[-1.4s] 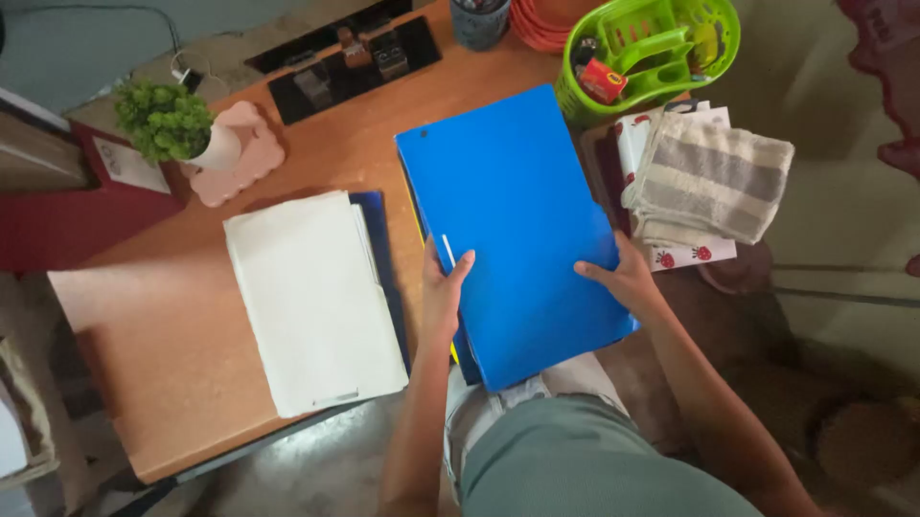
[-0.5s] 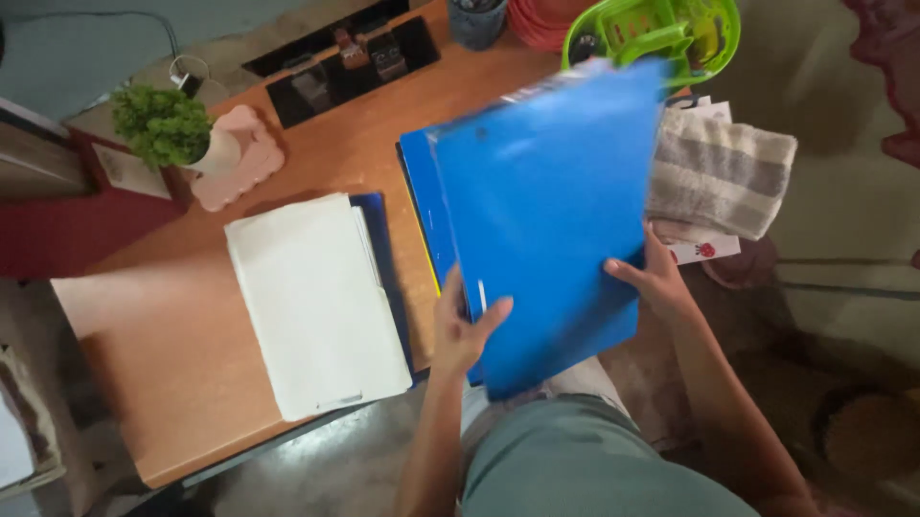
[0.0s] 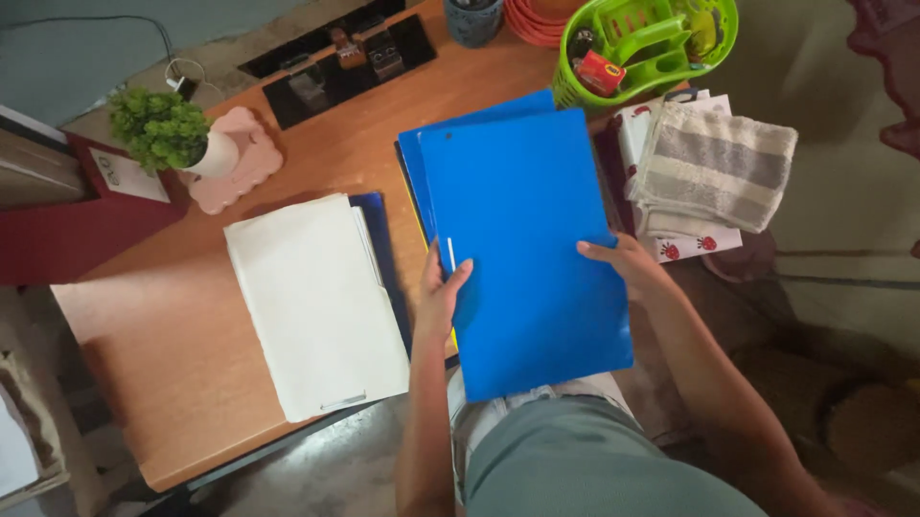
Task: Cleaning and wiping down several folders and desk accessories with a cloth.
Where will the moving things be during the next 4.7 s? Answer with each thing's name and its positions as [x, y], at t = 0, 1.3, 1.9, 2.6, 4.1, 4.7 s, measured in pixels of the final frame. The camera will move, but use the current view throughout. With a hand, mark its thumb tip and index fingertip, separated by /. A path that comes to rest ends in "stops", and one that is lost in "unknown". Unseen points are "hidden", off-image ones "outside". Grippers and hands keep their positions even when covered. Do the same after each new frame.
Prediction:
light blue folder with white fastener: [526, 253] [516, 250] [509, 249] [334, 317] [322, 321] [322, 321]
beige and grey striped cloth: [713, 168] [713, 168] [713, 168] [713, 168] [716, 167] [550, 205]
left hand: [474, 264]/[446, 234] [459, 254]/[441, 234] [460, 256]/[430, 232] [286, 334]/[256, 304] [457, 294]/[430, 255] [464, 227]/[424, 199]
right hand: [580, 249]/[580, 242] [574, 244]/[575, 234] [553, 234]/[587, 224] [365, 328]/[400, 296] [714, 191]/[716, 161] [523, 245]/[517, 185]

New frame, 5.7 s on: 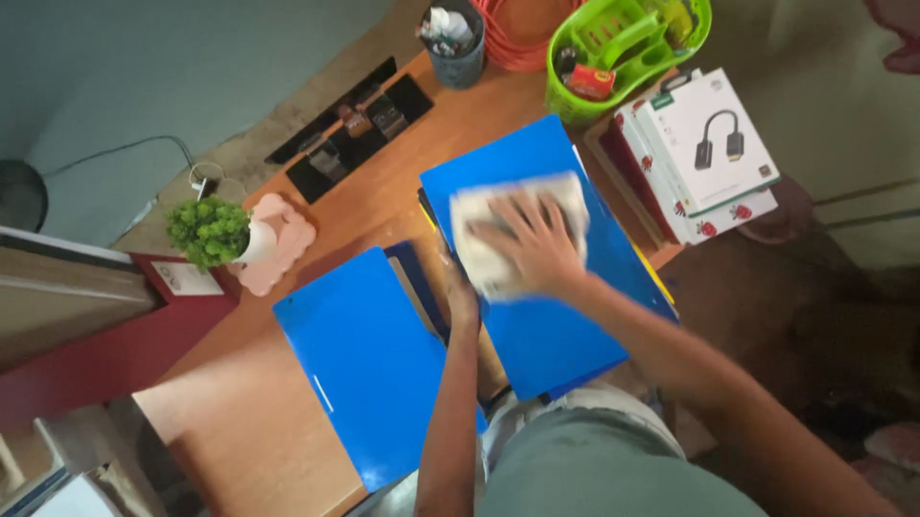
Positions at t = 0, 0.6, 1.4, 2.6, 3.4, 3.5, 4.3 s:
beige and grey striped cloth: [517, 234] [557, 305] [462, 204] [560, 277] [579, 215] [609, 287] [501, 187]
left hand: [450, 253]/[443, 228] [448, 238]/[439, 231] [444, 254]/[439, 255] [464, 287]/[452, 257] [485, 281]/[450, 258] [483, 281]/[447, 259] [472, 281]/[451, 256]
right hand: [493, 280]/[475, 227] [529, 345]/[512, 302] [449, 248]/[416, 201] [531, 303]/[507, 271] [548, 252]/[535, 196] [579, 312]/[559, 265] [474, 223]/[453, 170]

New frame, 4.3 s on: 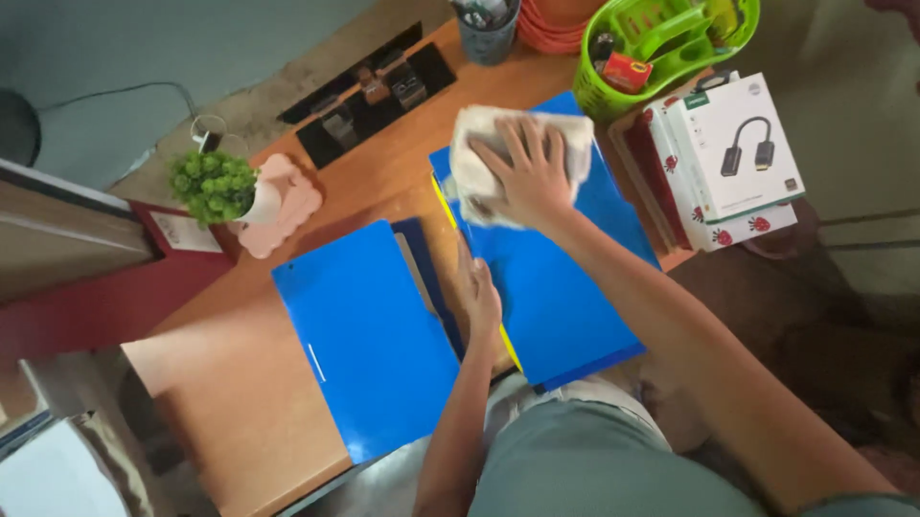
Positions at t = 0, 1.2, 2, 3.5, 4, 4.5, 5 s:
beige and grey striped cloth: [519, 165] [471, 177] [523, 256] [560, 148] [585, 272] [519, 211] [516, 217]
left hand: [480, 260]/[460, 233] [470, 265]/[452, 246] [437, 268]/[451, 240] [502, 268]/[463, 240] [479, 269]/[463, 250] [482, 269]/[470, 251] [470, 262]/[471, 255]
right hand: [488, 200]/[472, 142] [459, 215]/[433, 168] [505, 284]/[478, 248] [518, 187]/[510, 126] [551, 303]/[532, 259] [509, 246]/[475, 205] [499, 251]/[471, 207]

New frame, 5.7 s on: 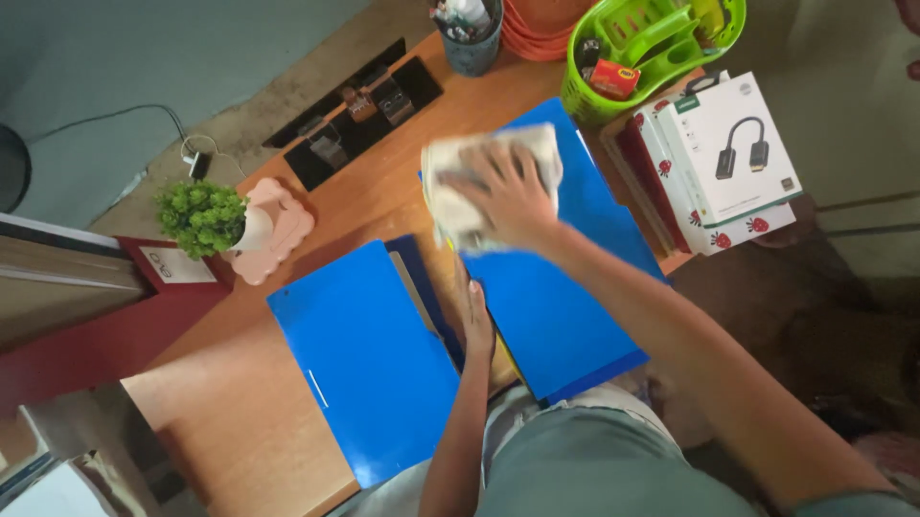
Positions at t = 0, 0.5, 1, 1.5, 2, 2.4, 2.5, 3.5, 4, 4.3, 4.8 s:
plain light blue folder: [549, 256] [549, 256] [549, 256] [549, 256] [570, 250] [584, 226] [573, 225] [363, 354] [361, 363] stops
beige and grey striped cloth: [492, 185] [601, 245] [752, 302] [764, 177] [763, 175] [763, 175] [763, 175] [763, 175] [763, 175] [761, 172] [671, 235]
left hand: [480, 284]/[466, 265] [475, 281]/[459, 254] [476, 280]/[460, 251] [484, 280]/[467, 253] [523, 279]/[474, 252] [541, 290]/[537, 283] [514, 290]/[487, 256] [321, 376]/[283, 379] [352, 341]/[307, 341] [486, 292]/[451, 263] [515, 285]/[484, 260]
right hand: [481, 225]/[448, 178] [561, 279]/[552, 219] [723, 305]/[751, 278] [697, 213]/[719, 178] [630, 261]/[656, 229] [640, 265]/[663, 227] [653, 265]/[667, 233] [421, 391]/[418, 363] [518, 330]/[507, 277] [697, 212]/[736, 137] [692, 240]/[695, 229]

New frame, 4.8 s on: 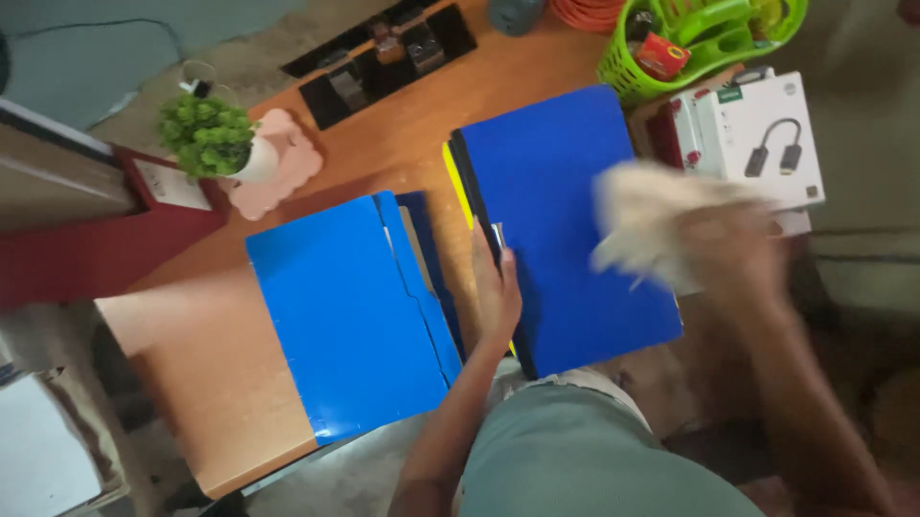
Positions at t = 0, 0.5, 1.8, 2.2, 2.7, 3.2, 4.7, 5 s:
beige and grey striped cloth: [673, 223] [507, 161] [571, 178] [610, 321] [506, 164] [572, 323] [625, 231] [511, 137]
left hand: [510, 254]/[481, 225] [481, 251]/[473, 229] [488, 248]/[472, 221] [473, 253]/[467, 225] [465, 247]/[464, 224] [462, 244]/[470, 224] [483, 250]/[468, 220] [481, 251]/[468, 222]
right hand: [692, 230]/[697, 220] [497, 203]/[470, 149] [550, 212]/[530, 152] [584, 353]/[573, 304] [483, 201]/[460, 138] [551, 349]/[526, 320] [592, 265]/[595, 189] [471, 172]/[470, 102]

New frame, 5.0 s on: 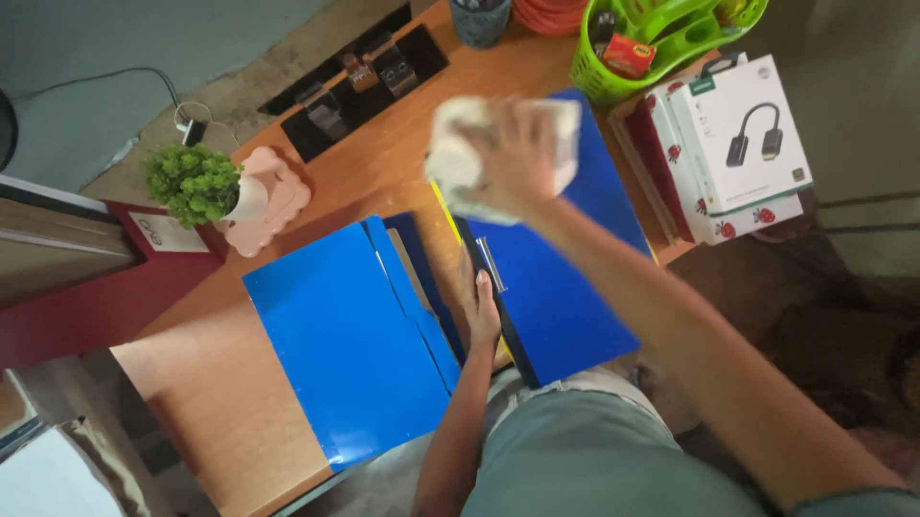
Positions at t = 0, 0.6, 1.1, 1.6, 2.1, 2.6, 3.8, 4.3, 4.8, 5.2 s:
beige and grey striped cloth: [502, 158] [593, 218] [526, 252] [532, 241] [610, 194] [472, 183] [485, 164] [590, 287] [686, 308] [777, 162]
left hand: [484, 272]/[469, 244] [481, 270]/[466, 243] [478, 277]/[474, 257] [476, 269]/[468, 253] [475, 259]/[469, 239] [475, 270]/[462, 252] [493, 282]/[477, 257] [487, 268]/[471, 245] [503, 278]/[479, 249] [502, 279]/[482, 243]
right hand: [467, 195]/[459, 127] [568, 226]/[546, 184] [519, 287]/[481, 236] [512, 256]/[482, 219] [585, 226]/[567, 156] [464, 233]/[426, 171] [452, 202]/[433, 138] [549, 324]/[536, 260] [651, 319]/[646, 291] [724, 194]/[738, 121]

